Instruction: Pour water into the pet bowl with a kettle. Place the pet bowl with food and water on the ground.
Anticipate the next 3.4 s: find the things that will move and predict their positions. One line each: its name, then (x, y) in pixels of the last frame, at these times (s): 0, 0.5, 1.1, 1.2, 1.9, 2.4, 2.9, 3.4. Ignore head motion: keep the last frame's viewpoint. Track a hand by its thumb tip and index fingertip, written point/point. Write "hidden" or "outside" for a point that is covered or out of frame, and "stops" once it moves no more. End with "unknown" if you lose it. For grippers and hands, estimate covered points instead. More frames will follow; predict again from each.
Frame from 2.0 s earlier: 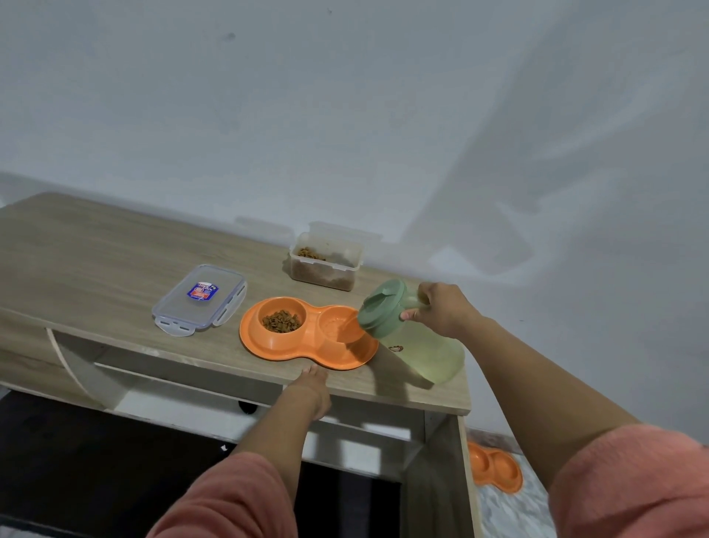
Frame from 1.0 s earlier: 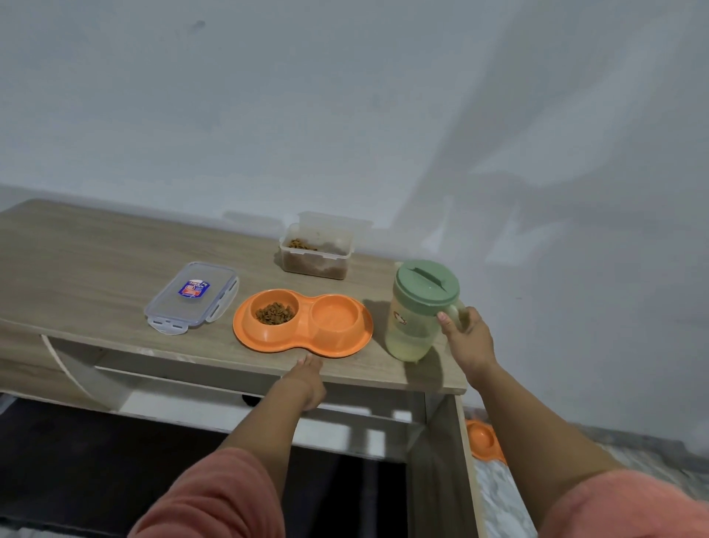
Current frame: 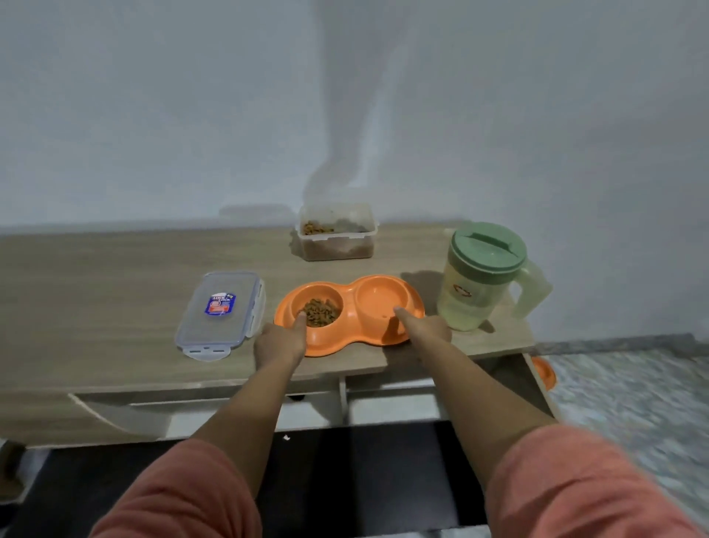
orange double pet bowl: (349, 314) (347, 324) (457, 404) (499, 430) outside outside outside (671, 331)
left hand: (301, 310)/(278, 336) (299, 316)/(277, 327) (395, 364)/(368, 363) (438, 386)/(406, 378) outside/(647, 471) outside/(659, 386) (691, 351)/(636, 348) (647, 330)/(605, 344)
right hand: (397, 305)/(419, 323) (388, 326)/(412, 352) (522, 444)/(547, 491) (581, 487)/outside outside outside outside outside

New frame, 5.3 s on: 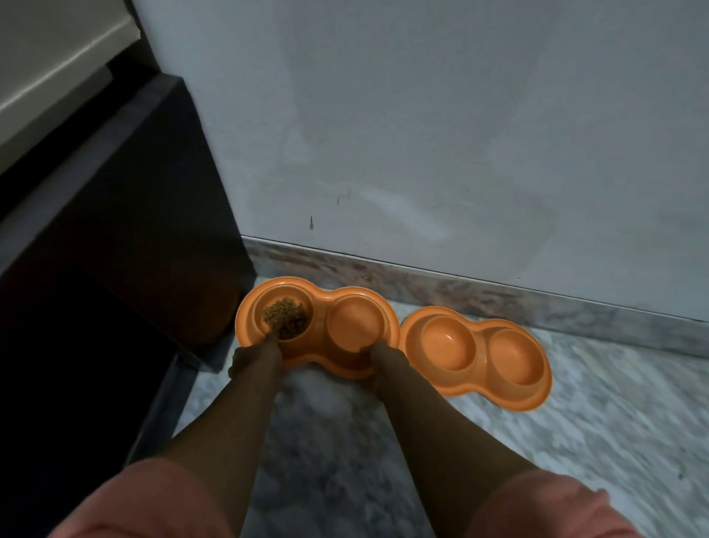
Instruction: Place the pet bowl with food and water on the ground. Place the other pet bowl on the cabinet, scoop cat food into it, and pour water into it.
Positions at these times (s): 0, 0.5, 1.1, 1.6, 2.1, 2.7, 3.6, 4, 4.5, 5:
orange double pet bowl: (476, 356) (476, 356) (476, 356) (472, 353) (511, 341) hidden hidden hidden hidden hidden
left hand: (274, 328)/(264, 352) (273, 326)/(260, 357) (400, 351)/(382, 361) (433, 355)/(403, 371) (456, 341)/(413, 357) unknown
right hand: (357, 342)/(360, 346) (359, 349)/(370, 359) (461, 388)/(456, 390) (495, 371)/(493, 390) (549, 371)/(540, 388) unknown

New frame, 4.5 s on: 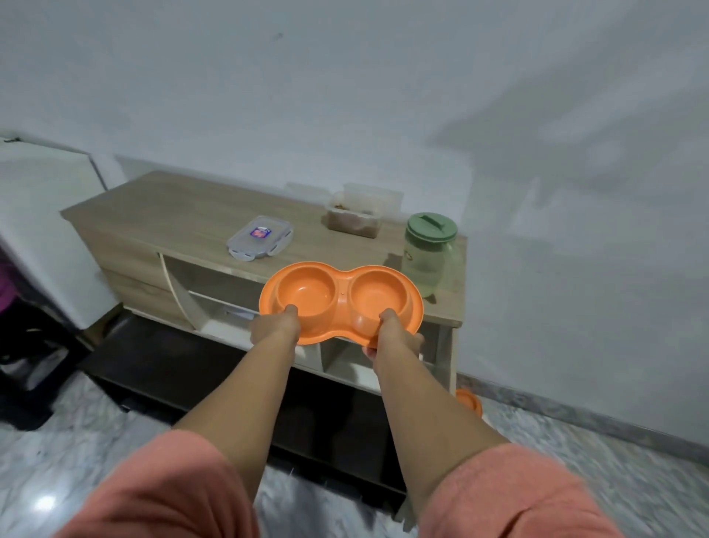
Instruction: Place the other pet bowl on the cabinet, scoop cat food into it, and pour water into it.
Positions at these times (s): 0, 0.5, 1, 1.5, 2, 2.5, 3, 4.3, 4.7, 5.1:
orange double pet bowl: (341, 303) (317, 248) (328, 248) (330, 262) stops
clear plastic cat food container: (356, 215) (356, 215) (356, 215) (356, 215) (356, 215) (356, 215) (352, 210) (303, 199) (311, 201) (303, 199)
metal spoon: hidden hidden hidden hidden hidden hidden (366, 248) (366, 248) (345, 257) (383, 227)
left hand: (292, 307)/(278, 321) (278, 245)/(264, 259) (294, 237)/(279, 247) (296, 255)/(283, 265) (294, 247)/(277, 264) (298, 214)/(293, 230) (326, 199)/(323, 219) (284, 178)/(291, 189) (285, 175)/(291, 188) (274, 178)/(277, 187)
right hand: (382, 313)/(403, 327) (351, 256)/(372, 272) (351, 255)/(367, 273) (354, 262)/(366, 282) (360, 263)/(376, 279) (371, 231)/(383, 246) (370, 207)/(376, 223) (325, 178)/(330, 168) (300, 202)/(295, 202) (329, 159)/(330, 168)

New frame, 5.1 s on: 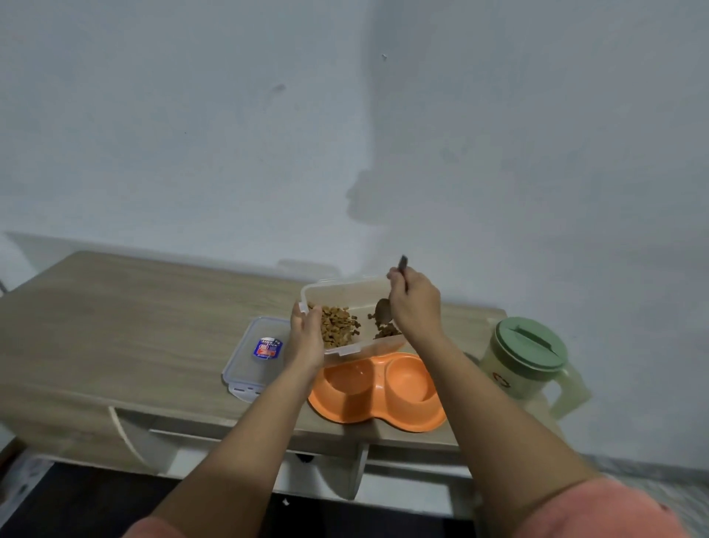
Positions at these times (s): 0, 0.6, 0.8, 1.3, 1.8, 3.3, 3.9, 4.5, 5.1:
clear plastic cat food container: (352, 318) (335, 321) (340, 326) (313, 341) (285, 354) (307, 350) (291, 354) (288, 353) (302, 355)
metal spoon: (391, 294) (360, 325) (362, 327) (343, 319) (342, 315) (329, 345) (334, 329) (367, 322) (323, 340)
left hand: (317, 300)/(307, 300) (299, 323)/(281, 314) (304, 330)/(279, 321) (284, 365)/(252, 366) (261, 379)/(227, 391) (277, 369)/(241, 366) (266, 377)/(235, 381) (263, 378)/(231, 385) (275, 367)/(237, 362)
right hand: (397, 267)/(390, 275) (391, 309)/(380, 317) (391, 321)/(381, 326) (385, 315)/(375, 319) (395, 316)/(385, 315) (362, 333)/(350, 342) (382, 320)/(371, 325) (398, 312)/(387, 319) (353, 317)/(344, 330)

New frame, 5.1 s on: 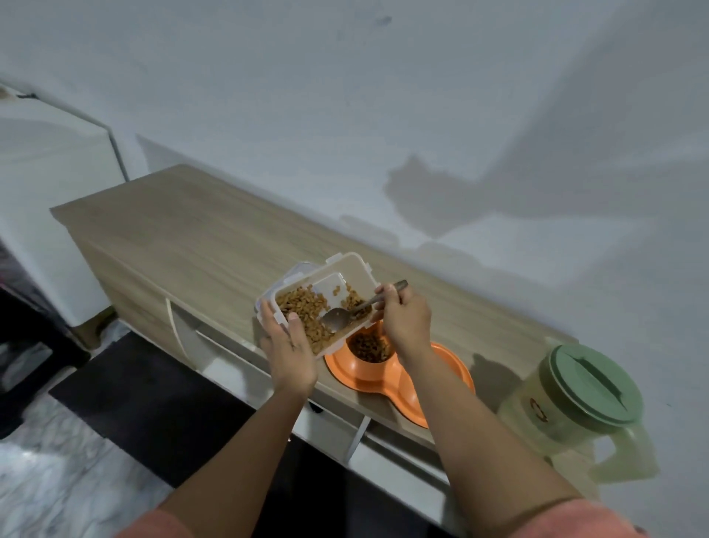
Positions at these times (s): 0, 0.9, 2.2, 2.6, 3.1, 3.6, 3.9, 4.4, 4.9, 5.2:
clear plastic cat food container: (325, 304) (323, 296) (330, 293) (338, 296) (383, 283) (435, 284) (436, 280) (435, 271) (437, 277) (437, 277)
metal spoon: (361, 305) (374, 301) hidden (339, 296) (441, 280) stops
left hand: (294, 306)/(263, 290) (294, 306)/(266, 299) (290, 300)/(278, 294) (296, 295)/(287, 293) (353, 255)/(350, 261) (405, 254)/(403, 260) (409, 251)/(409, 260) (405, 235)/(403, 242) (408, 239)/(407, 244) (408, 298)/(404, 297)
right hand: (389, 284)/(375, 295) (419, 297)/(405, 298) (320, 328)/(313, 309) (326, 302)/(317, 294) (432, 291)/(426, 294) (478, 297)/(469, 304) (478, 290)/(469, 297) (483, 276)/(497, 286) (499, 266)/(501, 274) (531, 287)/(529, 292)

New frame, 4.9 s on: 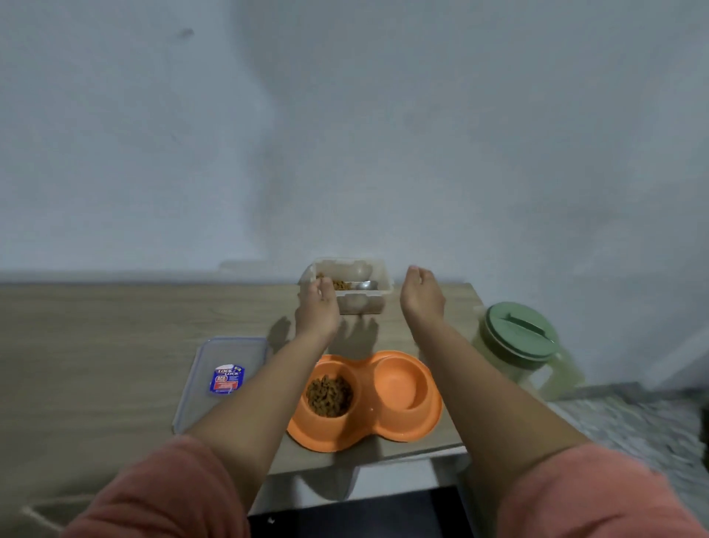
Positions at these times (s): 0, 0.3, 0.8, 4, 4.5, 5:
green lidded water pitcher: (515, 343) (515, 343) (504, 363) (489, 371) (481, 369) (486, 362)
left hand: (326, 277)/(321, 278) (359, 341)/(348, 336) (408, 452)/(387, 441) (398, 484)/(384, 452) (388, 485)/(373, 437) (387, 479)/(375, 443)
right hand: (418, 268)/(416, 271) (457, 280)/(450, 281) (528, 334)/(517, 317) (491, 370)/(503, 350) (496, 373)/(515, 359) (532, 370)/(529, 359)

